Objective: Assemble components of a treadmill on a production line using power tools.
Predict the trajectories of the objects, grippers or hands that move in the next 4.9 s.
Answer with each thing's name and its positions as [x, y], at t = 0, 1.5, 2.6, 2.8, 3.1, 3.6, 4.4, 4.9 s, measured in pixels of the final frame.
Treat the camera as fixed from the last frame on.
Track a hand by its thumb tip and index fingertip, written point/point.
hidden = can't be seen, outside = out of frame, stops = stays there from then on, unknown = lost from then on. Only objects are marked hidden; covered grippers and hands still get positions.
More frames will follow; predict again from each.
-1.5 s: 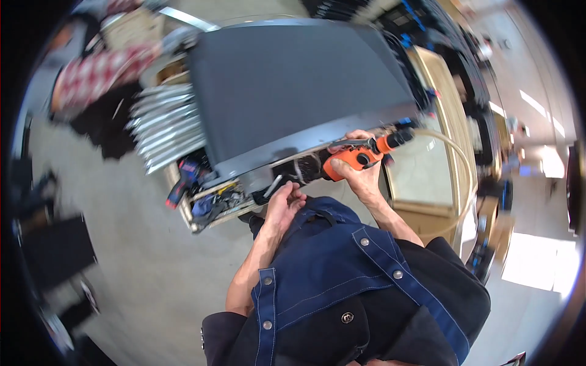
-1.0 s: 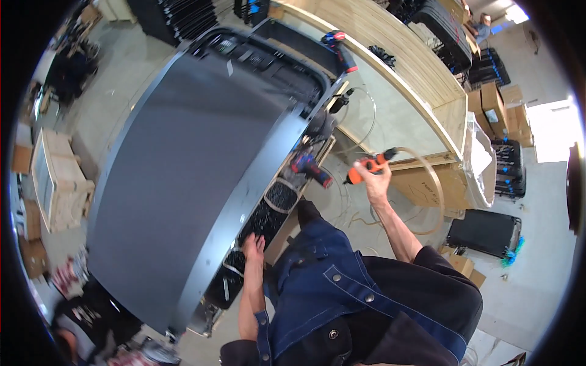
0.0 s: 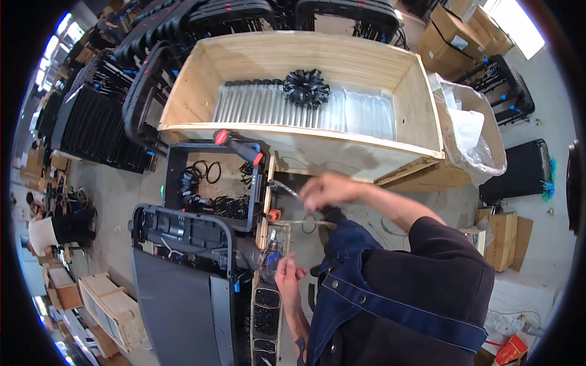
silver roller with black pulley: hidden [334, 90] [241, 244] [243, 236] [243, 229] [262, 265] [127, 281] [133, 275]
black rubber drive belt: hidden hidden [221, 187] [205, 199] [212, 220] [232, 247] [128, 221] [124, 226]
left hand: [291, 259]/[295, 254] [297, 99]/[298, 100] [227, 232]/[231, 230] [221, 218]/[220, 220] [230, 221]/[226, 225] [233, 255]/[226, 249] [124, 246]/[121, 251] [154, 263]/[144, 271]
right hand: [311, 202]/[305, 196] [361, 133]/[366, 130] [224, 184]/[224, 183] [200, 188]/[202, 192] [206, 211]/[212, 216] [241, 240]/[237, 225] [125, 232]/[131, 225] [116, 238]/[126, 231]

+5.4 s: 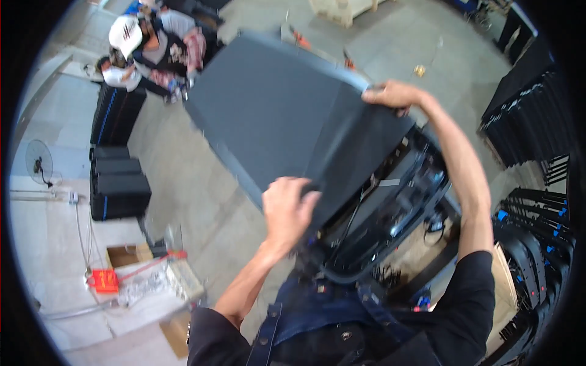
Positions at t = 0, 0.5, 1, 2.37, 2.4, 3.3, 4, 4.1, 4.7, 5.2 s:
silver roller with black pulley: [345, 150] [296, 234] [311, 254] [315, 245] [316, 246] [320, 245] [327, 246] [325, 246] hidden hidden
blue cordless drill with long bit: [422, 300] [422, 300] [422, 300] [422, 300] [422, 300] [422, 300] [422, 300] [422, 300] [367, 338] [353, 324]
left hand: [313, 198]/[305, 185] [295, 238]/[293, 237] [308, 261]/[304, 257] [312, 250]/[305, 244] [310, 250]/[304, 243] [316, 236]/[324, 241] [315, 244]/[320, 239] stops
right hand: [363, 93]/[375, 98] [391, 99]/[402, 106] [430, 137]/[431, 148] [380, 266]/[384, 263] [384, 265]/[387, 262] [331, 273]/[335, 269] [329, 271]/[336, 264] [370, 294]/[380, 294] [351, 330]/[367, 323] [332, 320]/[343, 311]

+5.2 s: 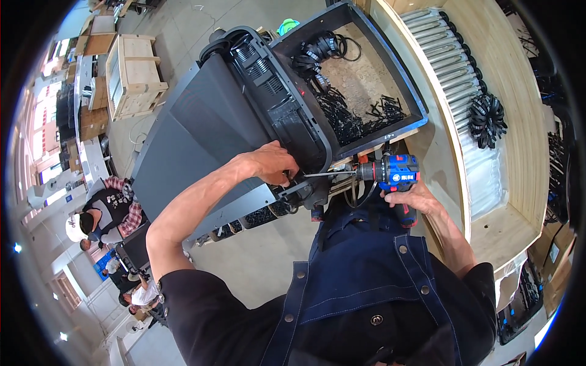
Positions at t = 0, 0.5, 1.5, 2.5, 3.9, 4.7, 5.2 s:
black treadmill deck: [224, 137] [224, 137] [224, 137] [224, 137] [155, 185] [253, 133] [232, 129]
blue cordless drill with long bit: [396, 174] [391, 156] [383, 138] [414, 88] [418, 92] stops
left hand: [285, 186]/[287, 180] [283, 186]/[287, 179] [232, 167]/[217, 162] [219, 214]/[207, 205] [112, 267]/[95, 265] [148, 129]/[152, 131] [174, 218]/[170, 213]
right hand: [387, 198]/[386, 180] [389, 180]/[385, 165] [386, 163]/[375, 146] [396, 139]/[404, 122] [216, 190]/[214, 191] [278, 174]/[265, 175] [290, 178]/[284, 177]

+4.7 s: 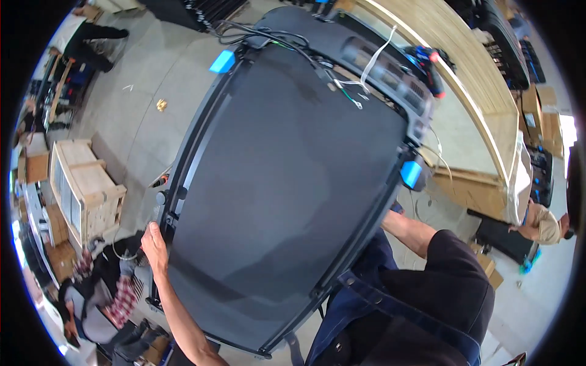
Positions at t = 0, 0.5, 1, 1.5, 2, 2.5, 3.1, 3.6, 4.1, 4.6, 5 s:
black treadmill deck: [279, 178] [265, 179] [256, 197] [260, 185] stops
blue cordless drill with short bit: [384, 201] [384, 201] [384, 201] [381, 196] [377, 192] [379, 193] [413, 204] [417, 201] [424, 176] [432, 162] [429, 160]
black L-shaped metal bracket: hidden hidden hidden [345, 201] [345, 201] [345, 201] [345, 201] [345, 201] [345, 201] [361, 194] [371, 187]
small black screw: hidden hidden hidden hidden hidden hidden [378, 233] [384, 236] [385, 201] [397, 176] [393, 180]
left hand: [151, 224]/[155, 227] [253, 324]/[241, 323] [268, 330]/[260, 330] [267, 325]/[258, 326] [355, 272]/[351, 269] [362, 224]/[357, 224] [364, 242]/[364, 235] [373, 244]/[377, 237] [355, 203]/[341, 214] [363, 201]/[356, 204] [373, 185]/[373, 182]
right hand: [349, 195]/[337, 204] [344, 201]/[336, 205] [351, 240]/[347, 236] [371, 257]/[365, 252] [378, 208]/[373, 189] [396, 209]/[387, 179] [428, 223]/[418, 212] [430, 225]/[421, 212] [435, 204]/[426, 195] [442, 187]/[433, 175] [443, 183]/[433, 170]

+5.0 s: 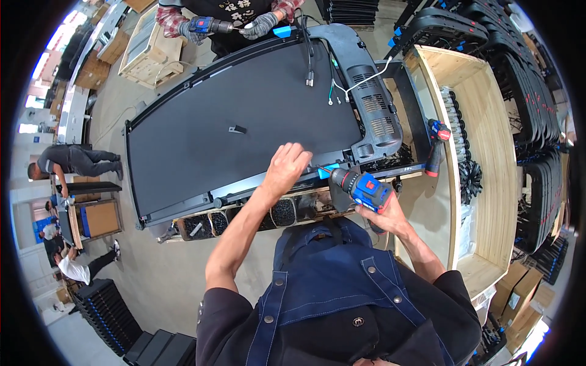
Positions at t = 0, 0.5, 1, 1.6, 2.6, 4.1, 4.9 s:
blue cordless drill with short bit: [366, 190] [341, 161] [329, 158] [326, 160] [346, 212] [339, 163] [346, 178]
left hand: [305, 162]/[305, 157] [305, 157]/[304, 153] [308, 159]/[308, 153] [294, 219]/[292, 212] [290, 213]/[297, 208] [316, 175]/[330, 180] [326, 194]/[340, 203]
right hand: [358, 209]/[360, 194] [357, 177]/[359, 171] [351, 169]/[350, 161] [352, 164]/[346, 156] [344, 236]/[339, 218] [347, 184]/[350, 170] [357, 185]/[346, 162]

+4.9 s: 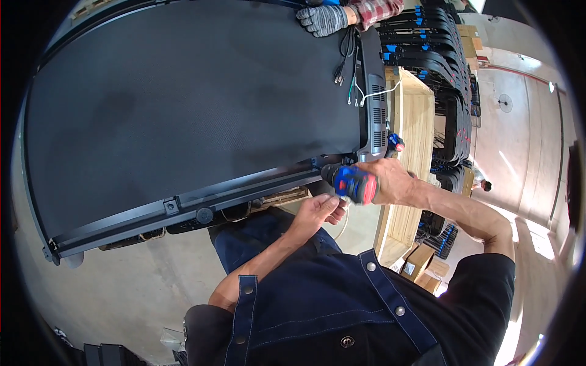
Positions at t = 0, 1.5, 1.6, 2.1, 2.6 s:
blue cordless drill with short bit: [353, 183] [272, 186] [268, 188] hidden hidden
left hand: [335, 198]/[343, 206] [216, 204]/[198, 198] [216, 205]/[199, 199] [213, 201]/[202, 198] [217, 194]/[201, 199]
right hand: [368, 193]/[355, 168] [264, 201]/[271, 189] [254, 200]/[258, 187] [262, 141]/[244, 133] [242, 146]/[235, 135]

